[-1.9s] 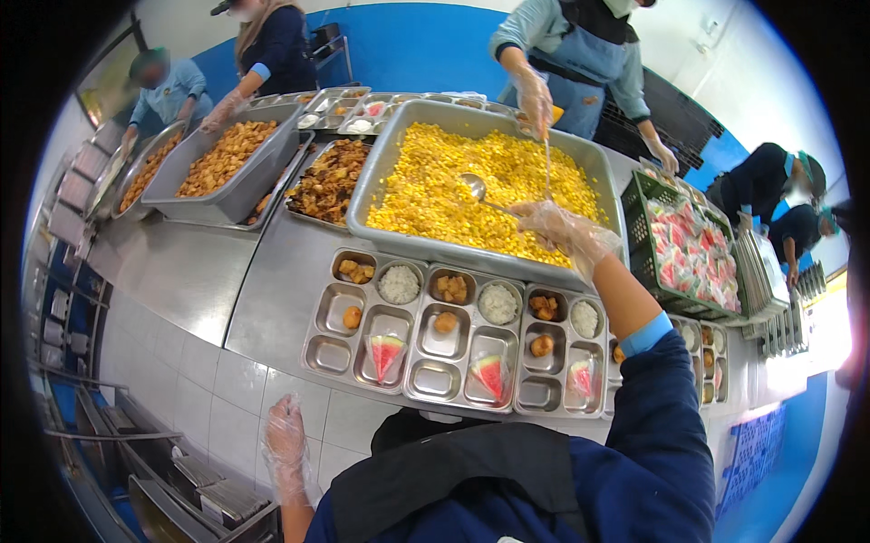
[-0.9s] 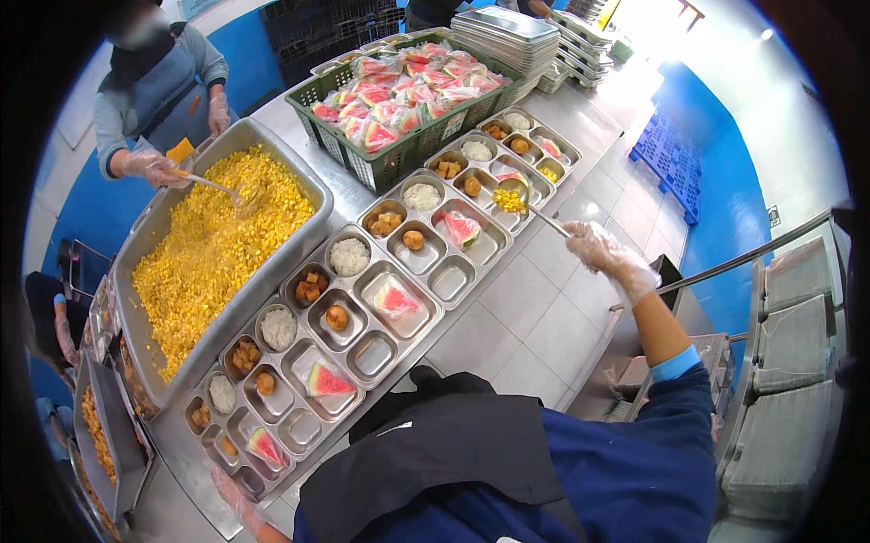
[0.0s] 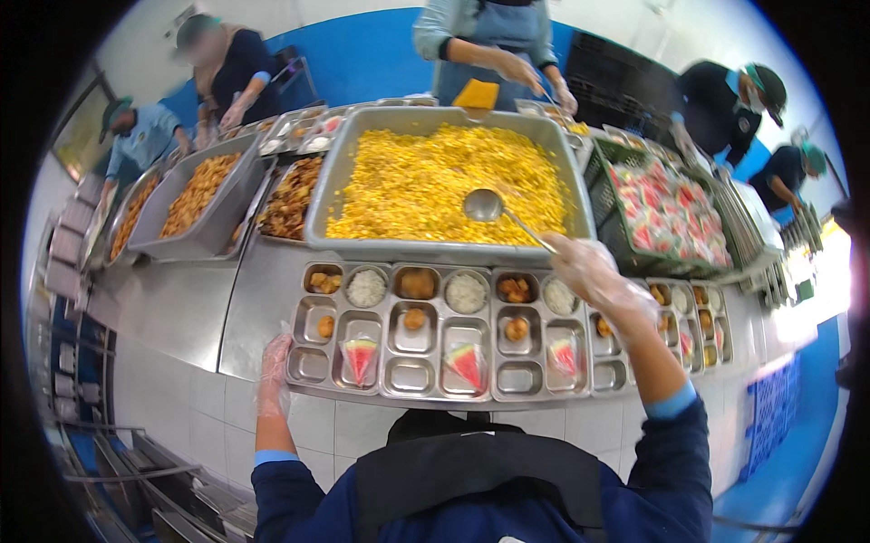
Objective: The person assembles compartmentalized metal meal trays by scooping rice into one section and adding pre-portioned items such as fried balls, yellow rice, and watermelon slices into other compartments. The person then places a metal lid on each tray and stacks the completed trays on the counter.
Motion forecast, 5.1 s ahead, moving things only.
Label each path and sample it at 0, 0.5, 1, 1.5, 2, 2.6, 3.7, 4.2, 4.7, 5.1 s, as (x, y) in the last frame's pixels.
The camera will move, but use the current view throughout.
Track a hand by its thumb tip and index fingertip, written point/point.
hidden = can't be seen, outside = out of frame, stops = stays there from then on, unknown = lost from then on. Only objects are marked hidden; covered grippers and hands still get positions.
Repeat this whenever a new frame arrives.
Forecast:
metal ladle: (508, 217) (429, 202) (433, 198) (584, 270) (618, 391) (614, 299) (436, 196) (527, 279) (545, 384) (540, 290)
left hand: (288, 338)/(292, 338) (291, 341)/(294, 341) (293, 343)/(294, 343) (279, 340)/(283, 347) (267, 330)/(280, 329) (283, 340)/(290, 338) (287, 343)/(291, 341) (281, 341)/(288, 345) stops
right hand: (558, 260)/(550, 240) (465, 207)/(461, 209) (471, 209)/(462, 207) (639, 322)/(627, 301) (629, 444)/(632, 423) (646, 356)/(640, 335) (475, 207)/(468, 204) (594, 321)/(586, 301) (576, 451)/(565, 423) (592, 338)/(585, 318)

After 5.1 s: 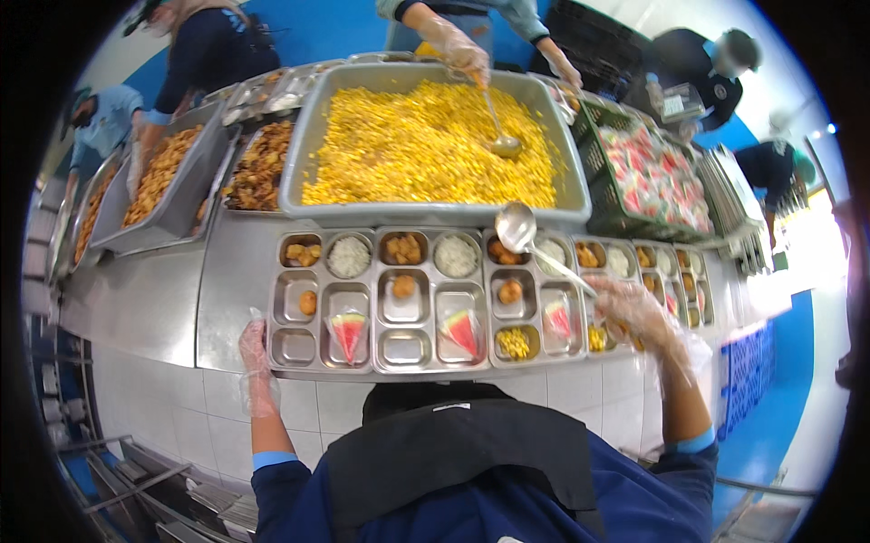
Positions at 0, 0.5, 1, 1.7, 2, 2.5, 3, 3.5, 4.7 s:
metal ladle: (538, 252) (447, 156) (455, 152) (448, 330) (449, 323) (444, 131) (450, 165) (458, 153) (347, 300)
left hand: (259, 322)/(267, 321) (261, 325)/(268, 321) (263, 324)/(269, 321) (266, 321)/(268, 317) (266, 320)/(266, 318) (264, 323)/(269, 320) (266, 322)/(272, 320) (266, 322)/(273, 320) (232, 387)/(243, 379)
right hand: (595, 302)/(584, 281) (488, 168)/(475, 162) (486, 162)/(477, 160) (508, 373)/(484, 345) (499, 372)/(483, 346) (470, 154)/(463, 143) (480, 172)/(470, 170) (480, 165)/(477, 169) (378, 342)/(355, 319)

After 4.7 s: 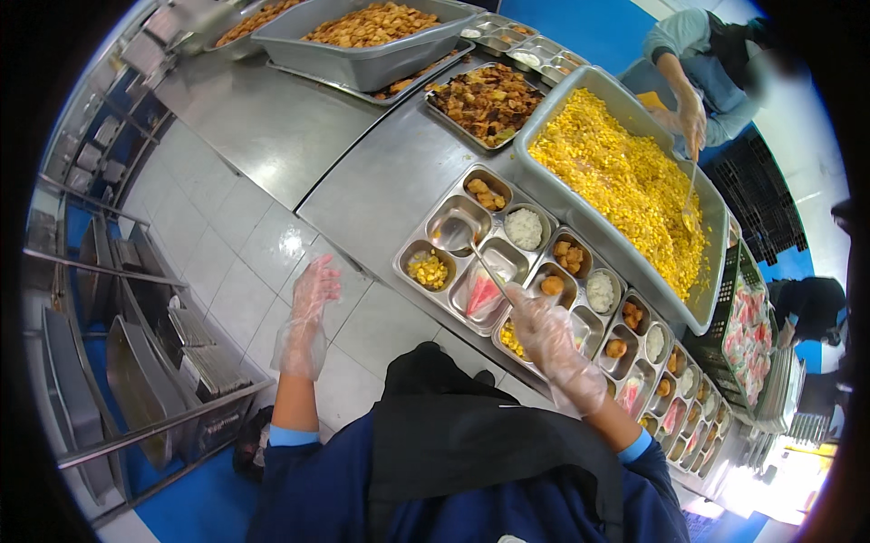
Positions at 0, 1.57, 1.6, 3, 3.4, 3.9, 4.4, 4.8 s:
metal ladle: (478, 257) (526, 124) (526, 124) hidden hidden hidden hidden hidden
metal compartment meal tray: (473, 247) (442, 200) (443, 198) hidden hidden (498, 254) stops
metal compartment meal tray: (560, 301) (523, 270) (523, 266) hidden hidden (559, 303) stops
metal compartment meal tray: (628, 356) (555, 317) (554, 316) hidden hidden (626, 358) stops
metal compartment meal tray: (670, 396) (620, 374) (621, 372) (661, 391) stops
stack of lidded metal trays: hidden (779, 450) (779, 450) (769, 419) (761, 410) (772, 412) stops
left hand: (319, 255)/(329, 254) (447, 242)/(465, 226) (449, 243)/(466, 226) (773, 405)/(770, 387) (763, 403)/(754, 397) (778, 403)/(776, 381) (716, 351)/(714, 346) (727, 358)/(715, 352)
right hand: (520, 317)/(513, 284) (694, 441)/(699, 443) (697, 442)/(700, 443) (769, 441)/(765, 436) (761, 437)/(754, 428) (779, 437)/(775, 431) (746, 375)/(746, 364) (738, 361)/(737, 361)

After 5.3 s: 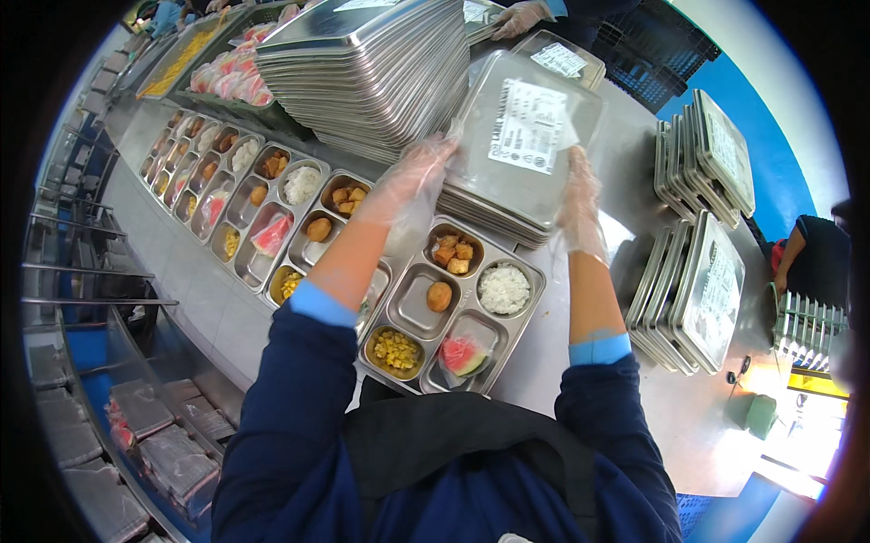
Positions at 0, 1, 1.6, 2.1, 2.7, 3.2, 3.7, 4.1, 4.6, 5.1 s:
metal compartment meal tray: (326, 244) (326, 244) (326, 244) (326, 244) (326, 244) (326, 244) (326, 244) (359, 260) (388, 276) (410, 315)
metal compartment meal tray: (451, 310) (475, 322) (526, 355) (556, 353) (722, 303) (715, 301) stops
metal lid with label: (523, 138) (479, 321) (530, 355) (569, 355) (736, 301) (729, 300) stops
metal lid with label: hidden (514, 161) (514, 161) (514, 161) (514, 161) (513, 162) (570, 176) (450, 303) (382, 273) (406, 313)
left hand: (454, 159)/(449, 146) (414, 345)/(419, 337) (496, 350)/(470, 331) (511, 345)/(503, 313) (688, 253)/(666, 247) (448, 168)/(458, 155) (371, 225)/(352, 198) (297, 301)/(297, 288) (329, 286)/(340, 268) (351, 299)/(355, 290)
right hand: (576, 154)/(570, 156) (542, 325)/(535, 333) (584, 368)/(579, 378) (608, 382)/(604, 386) (751, 325)/(759, 318) (552, 203)/(555, 203) (612, 220)/(591, 212) (508, 328)/(497, 325) (446, 280)/(457, 282) (476, 353)/(484, 355)

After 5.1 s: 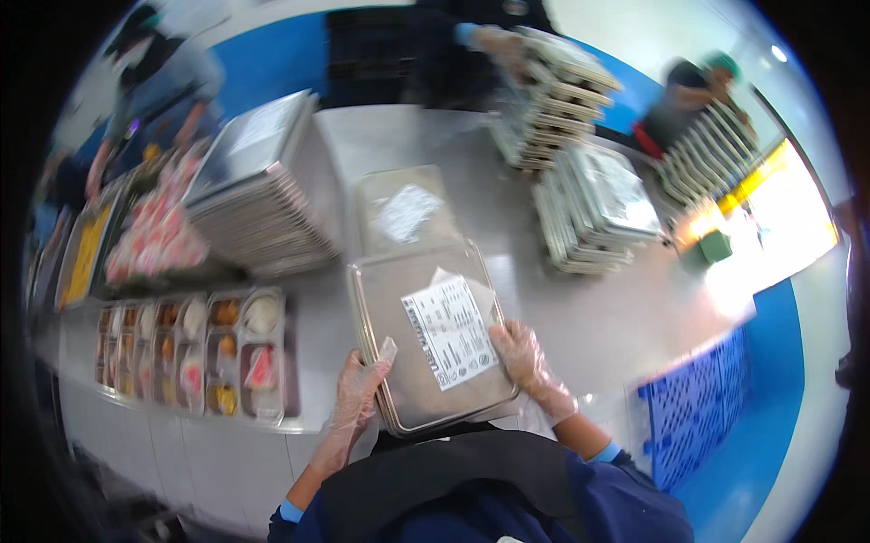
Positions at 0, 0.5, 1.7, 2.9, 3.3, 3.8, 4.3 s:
metal compartment meal tray: (246, 354) (246, 354) (246, 354) (260, 381) (270, 377) (318, 392) (327, 391)
metal compartment meal tray: (434, 341) (609, 194) (578, 194) stops
metal lid with label: (434, 335) (616, 184) (590, 181) stops
metal lid with label: (249, 145) (249, 145) (210, 164) (292, 365) (279, 371) (327, 387) (331, 386)
left hand: (388, 351)/(380, 352) (588, 174)/(579, 183) (157, 188)/(172, 185) (253, 429)/(257, 420) (248, 395)/(251, 395) (282, 394)/(293, 397) (279, 324)/(280, 322)
right hand: (498, 331)/(501, 335) (645, 188)/(636, 196) (242, 157)/(253, 161) (318, 340)/(330, 342) (315, 362)/(335, 364) (374, 384)/(392, 379) (334, 299)/(355, 305)

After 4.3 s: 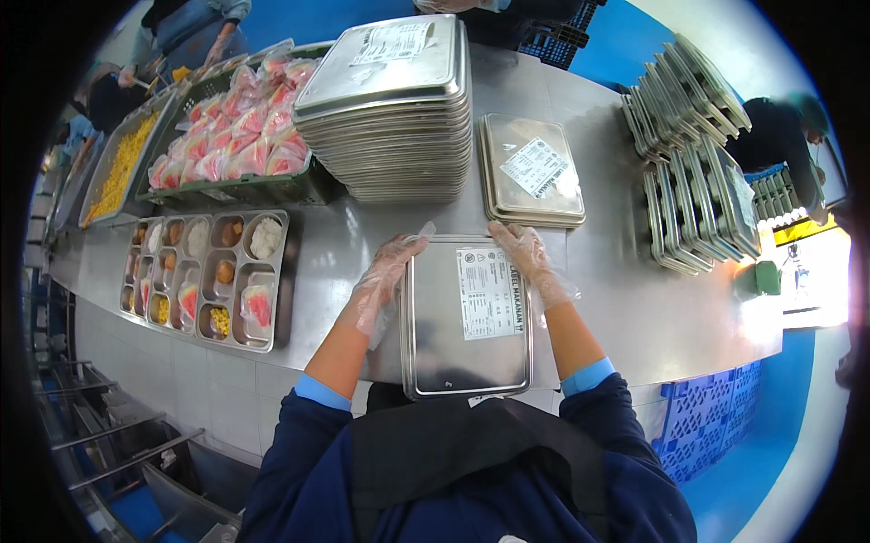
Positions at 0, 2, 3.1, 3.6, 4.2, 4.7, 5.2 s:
metal compartment meal tray: (243, 278) (243, 278) (243, 278) (239, 284) (353, 275) (402, 319) (683, 167)
metal compartment meal tray: (465, 320) (722, 186) (711, 180) stops
metal lid with label: (466, 316) (736, 183) (723, 172) (723, 172) (723, 172) (723, 172) hidden
metal lid with label: (381, 62) (381, 62) (351, 41) (380, 277) (348, 270) (399, 314) (694, 159)
left hand: (426, 242)/(409, 240) (718, 186)/(701, 178) (244, 183)/(237, 139) (289, 299)/(284, 288) (306, 275)/(299, 274) (357, 316)/(367, 305) (677, 135)/(661, 140)
right hand: (493, 227)/(500, 237) (755, 191)/(758, 190) (421, 28)/(423, 39) (443, 278)/(439, 278) (390, 248)/(410, 255) (458, 322)/(471, 336) (749, 192)/(736, 199)

